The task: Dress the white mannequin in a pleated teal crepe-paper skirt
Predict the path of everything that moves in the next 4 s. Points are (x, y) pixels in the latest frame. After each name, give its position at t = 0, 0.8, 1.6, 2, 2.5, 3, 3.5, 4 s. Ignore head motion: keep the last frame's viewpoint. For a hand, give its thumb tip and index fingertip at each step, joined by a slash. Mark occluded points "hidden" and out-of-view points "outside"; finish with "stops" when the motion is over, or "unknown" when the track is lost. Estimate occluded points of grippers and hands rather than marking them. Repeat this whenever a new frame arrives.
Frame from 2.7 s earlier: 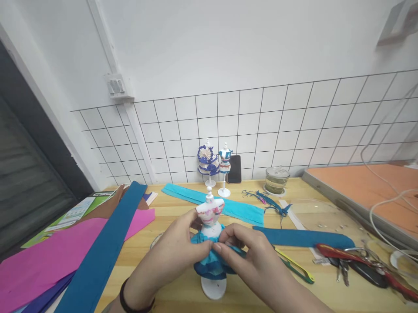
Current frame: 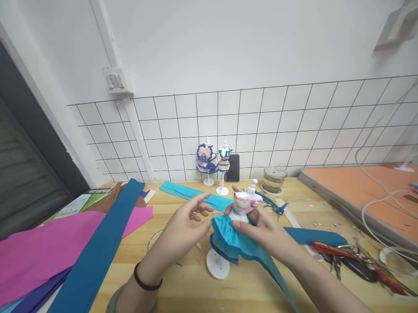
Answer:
white mini mannequin: (239, 217) (243, 206) (244, 211) (242, 225) (238, 239) (234, 240) (208, 222) (194, 213)
pleated teal crepe-paper skirt: (230, 240) (240, 240) (245, 247) (248, 263) (248, 274) (246, 272) (215, 245) (203, 238)
teal crepe-paper strip with dark edge: (274, 272) (286, 280) (284, 276) (288, 281) (286, 283) (285, 287) (269, 278) (269, 284)
left hand: (213, 221)/(211, 195) (218, 225)/(228, 223) (232, 225)/(231, 229) (239, 235)/(230, 228) (247, 265)/(241, 228) (235, 258)/(239, 226) (213, 233)/(209, 209) (201, 224)/(197, 211)
right hand: (233, 219)/(227, 207) (241, 211)/(235, 210) (240, 218)/(236, 209) (240, 238)/(233, 216) (238, 254)/(220, 226) (253, 245)/(215, 208) (245, 208)/(232, 190) (308, 302)/(287, 274)

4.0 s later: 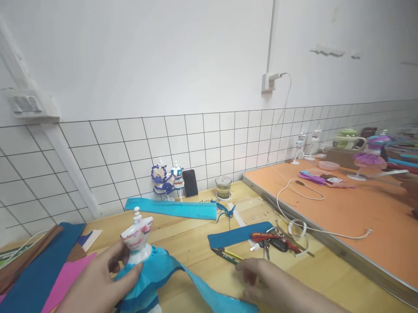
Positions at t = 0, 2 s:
white mini mannequin: (139, 250) (115, 259)
pleated teal crepe-paper skirt: (149, 276) (112, 299)
teal crepe-paper strip with dark edge: (212, 296) (183, 241)
left hand: (145, 261)/(145, 246) (124, 272)/(122, 266)
right hand: (249, 293)/(235, 275) (217, 212)/(214, 212)

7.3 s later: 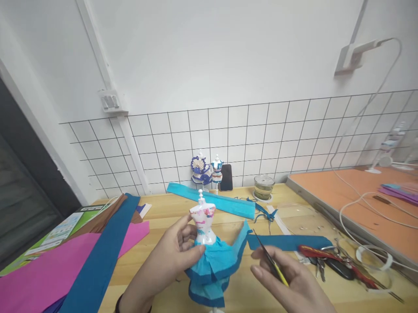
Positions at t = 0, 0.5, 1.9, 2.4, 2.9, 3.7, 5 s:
white mini mannequin: (205, 233) (213, 246) (196, 254) (177, 274) (171, 279) (167, 278) (166, 280)
pleated teal crepe-paper skirt: (211, 268) (214, 282) (188, 300) outside outside outside outside
teal crepe-paper strip with dark edge: (241, 239) (250, 243) (243, 261) (228, 259) (221, 259) stops
yellow and black thread snips: hidden (253, 253) hidden hidden hidden outside hidden
left hand: (207, 244)/(205, 214) (211, 257)/(209, 223) (193, 264)/(203, 252) (174, 286)/(181, 247) (166, 290)/(166, 252) (165, 283)/(164, 250) (164, 287)/(164, 253)

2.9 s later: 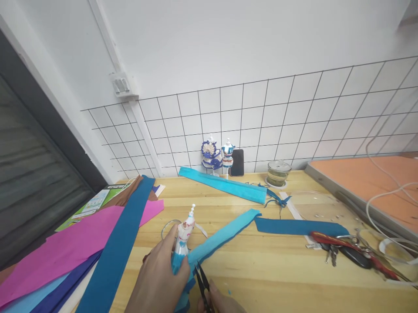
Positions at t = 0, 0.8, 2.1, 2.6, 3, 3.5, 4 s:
white mini mannequin: (182, 246) (178, 245) (177, 246) (164, 236) (175, 246) (188, 257) (206, 271)
pleated teal crepe-paper skirt: (185, 283) (182, 283) (181, 285) (173, 269) (188, 285) (202, 299) outside
teal crepe-paper strip with dark edge: (225, 234) (227, 233) (225, 232) (271, 247) stops
left hand: (177, 254)/(177, 225) (176, 248)/(175, 222) (175, 251)/(175, 226) (165, 245)/(150, 223) (173, 255)/(158, 230) (190, 273)/(176, 232) (206, 291)/(190, 236)

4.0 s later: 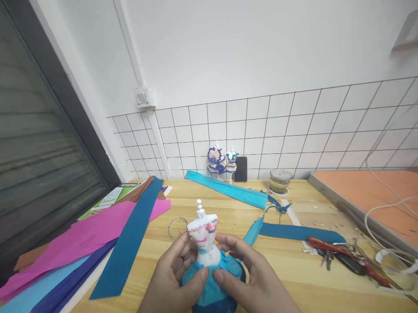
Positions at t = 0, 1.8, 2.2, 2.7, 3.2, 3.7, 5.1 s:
white mini mannequin: (208, 252) (227, 229) (220, 243) (218, 244) (211, 217) (223, 195) (226, 195)
pleated teal crepe-paper skirt: (213, 285) (233, 263) (223, 279) (222, 281) (216, 245) (222, 208) (224, 206)
left hand: (208, 264)/(196, 226) (219, 276)/(214, 257) (214, 257)/(214, 251) (214, 251)/(222, 254) (202, 217)/(202, 206) (210, 241)/(210, 233) (225, 211)/(221, 218)
right hand: (215, 270)/(213, 238) (232, 236)/(223, 236) (222, 252)/(214, 241) (218, 256)/(211, 241) (215, 226)/(222, 196) (225, 198)/(225, 189) (229, 197)/(225, 194)

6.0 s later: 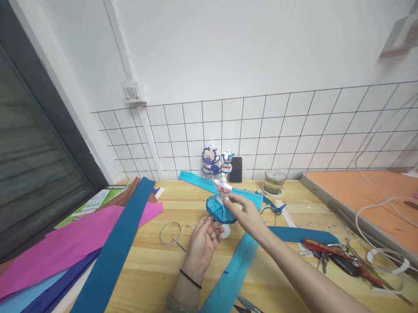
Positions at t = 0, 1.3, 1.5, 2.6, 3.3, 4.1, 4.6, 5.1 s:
left hand: (212, 217)/(212, 218) (206, 208)/(210, 214) (212, 212)/(211, 217) (210, 216)/(207, 212) (213, 218)/(207, 207) (227, 212)/(218, 191) (221, 209)/(220, 186) (223, 200)/(221, 188)
right hand: (224, 200)/(219, 195) (224, 200)/(220, 196) (224, 200)/(220, 196) (224, 200)/(219, 195) (224, 201)/(220, 198) (232, 205)/(222, 198) (228, 207)/(227, 190) (225, 205)/(224, 191)

